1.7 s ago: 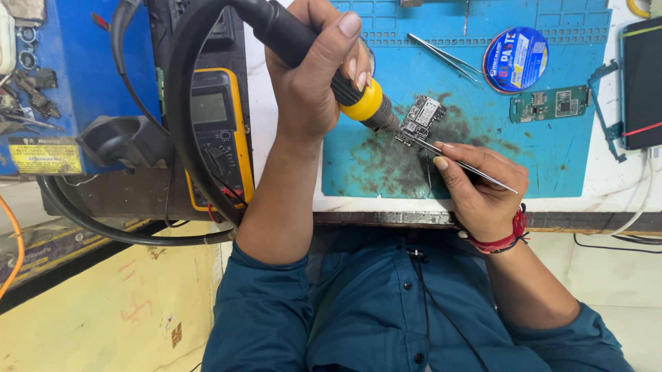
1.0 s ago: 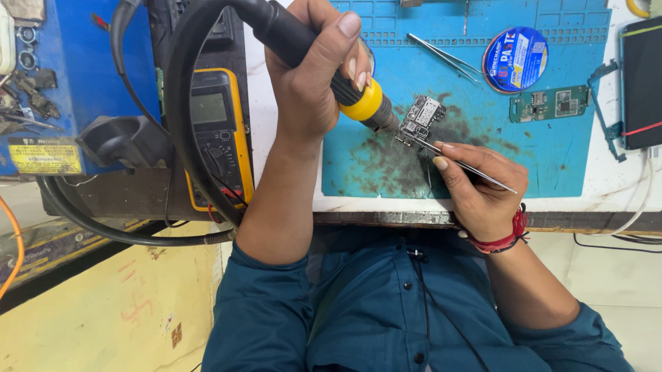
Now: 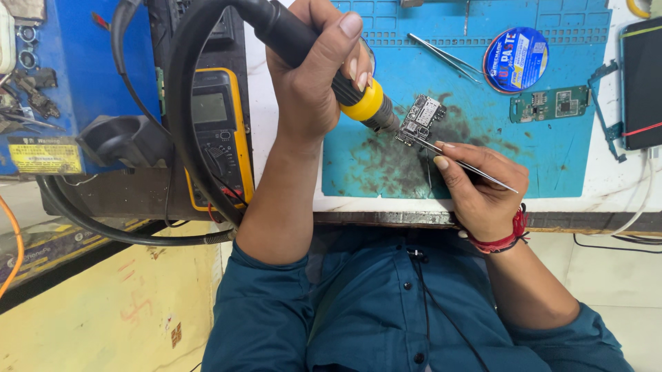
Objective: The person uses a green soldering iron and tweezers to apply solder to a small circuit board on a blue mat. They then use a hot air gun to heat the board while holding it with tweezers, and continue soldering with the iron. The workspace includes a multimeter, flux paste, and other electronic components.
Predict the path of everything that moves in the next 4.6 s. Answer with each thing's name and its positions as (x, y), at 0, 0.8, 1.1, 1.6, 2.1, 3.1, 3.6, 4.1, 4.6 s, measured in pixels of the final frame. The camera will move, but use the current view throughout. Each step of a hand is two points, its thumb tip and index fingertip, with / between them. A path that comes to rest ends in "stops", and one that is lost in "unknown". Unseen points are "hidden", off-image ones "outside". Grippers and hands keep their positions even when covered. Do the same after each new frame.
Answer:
black and yellow hot air gun: (350, 94) (349, 94) (350, 92) (356, 95) (358, 95) (358, 94) (360, 95) (368, 101) (369, 100)
long steel tweezers: (462, 164) (463, 164) (477, 161) (477, 158) (474, 159) (472, 159) (475, 158) (474, 156) (471, 154)
right hand: (441, 159)/(446, 144) (440, 158)/(445, 145) (454, 155)/(462, 139) (453, 152)/(462, 134) (448, 151)/(455, 138) (445, 152)/(452, 139) (448, 151)/(455, 138) stops

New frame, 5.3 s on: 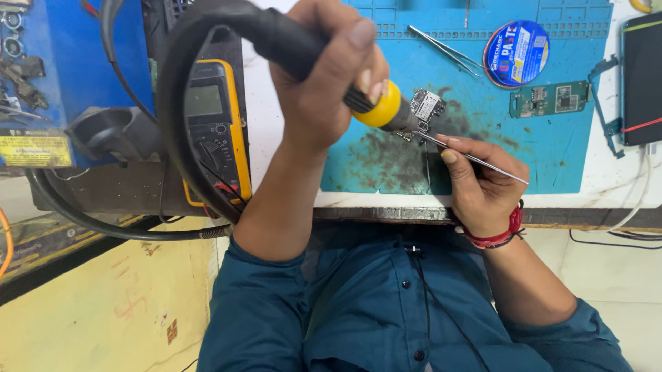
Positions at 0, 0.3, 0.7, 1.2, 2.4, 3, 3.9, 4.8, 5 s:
black and yellow hot air gun: (365, 99) (408, 94) (418, 76) (418, 72) (364, 83) stops
left hand: (364, 27)/(356, 53) (466, 44)/(428, 75) (485, 57)/(442, 84) (484, 56)/(442, 83) (378, 9)/(376, 34) (380, 9)/(383, 27) (382, 10)/(385, 29) stops

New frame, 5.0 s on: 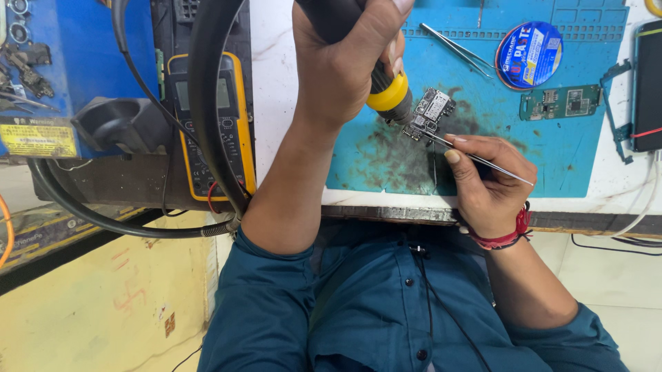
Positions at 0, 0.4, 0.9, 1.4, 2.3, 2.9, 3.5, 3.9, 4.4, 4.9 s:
black and yellow hot air gun: (381, 81) (380, 80) (380, 80) (382, 80) (280, 227) (89, 121) (118, 138) stops
long steel tweezers: (476, 157) (477, 156) (477, 156) (478, 157) (487, 151) (472, 156) (477, 152) (476, 144) (461, 137) (488, 155)
small black circuit board: (429, 115) (429, 115) (429, 115) (429, 115) (429, 115) (429, 115) (429, 115) (429, 115) (424, 136) (419, 136)
left hand: (400, 6)/(406, 23) (401, 6)/(405, 25) (402, 7)/(405, 27) (402, 9)/(406, 25) (126, 275)/(211, 218) (88, 182)/(79, 137) (135, 198)/(178, 181) (384, 182)/(371, 180) (413, 159)/(391, 151) (407, 152)/(389, 130)
right hand: (450, 149)/(456, 141) (452, 150)/(459, 141) (452, 149)/(458, 141) (452, 149)/(458, 141) (471, 150)/(483, 135) (452, 154)/(462, 135) (455, 150)/(466, 132) (458, 143)/(462, 123) (447, 152)/(448, 137) (467, 140)/(472, 128)

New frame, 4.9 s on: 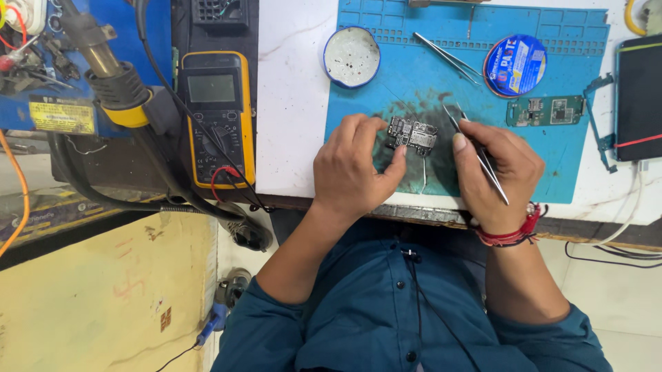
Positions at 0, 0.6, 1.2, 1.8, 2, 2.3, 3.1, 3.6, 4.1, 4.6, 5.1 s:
long steel tweezers: (480, 155) (460, 162) (458, 160) (458, 160) (460, 160) (466, 151) (456, 196) (365, 153) (340, 116) (346, 119) (354, 123)
green soldering iron: hidden hidden hidden hidden hidden hidden hidden hidden hidden (610, 156) (471, 169)
left hand: (400, 150)/(383, 127) (404, 153)/(394, 130) (406, 154)/(396, 130) (406, 154)/(396, 132) (404, 154)/(394, 132) (401, 156)/(392, 139) (414, 188)/(432, 159) (386, 161)/(387, 149) (366, 121)/(361, 107) (371, 120)/(367, 112) (380, 123)/(377, 117)
right hand: (459, 140)/(465, 129) (436, 152)/(441, 136) (435, 150)/(440, 136) (436, 150)/(441, 136) (437, 150)/(445, 135) (443, 144)/(448, 128) (432, 184)/(437, 178) (595, 141)/(621, 129) (598, 131)/(610, 128) (596, 143)/(593, 147) (460, 159)/(468, 154)

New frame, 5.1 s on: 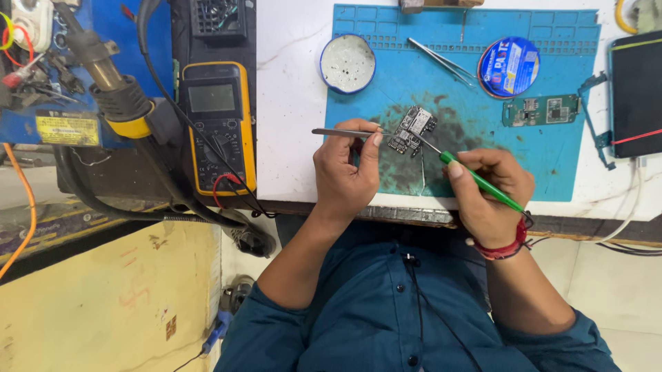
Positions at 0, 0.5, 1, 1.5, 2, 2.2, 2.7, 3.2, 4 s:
green soldering iron: (469, 174) (459, 175) stops
right hand: (457, 164)/(464, 159) (443, 166)/(450, 164) stops

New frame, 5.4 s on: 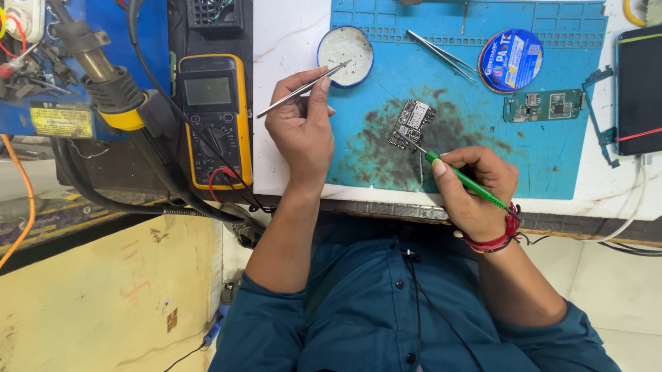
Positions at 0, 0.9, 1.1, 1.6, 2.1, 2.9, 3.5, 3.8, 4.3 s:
long steel tweezers: (304, 88) (300, 90) (305, 85) (299, 92) (346, 135) stops
left hand: (325, 80)/(318, 73) (323, 80)/(316, 73) (329, 78)/(320, 69) (325, 82)/(319, 77) (373, 134)/(372, 132) stops

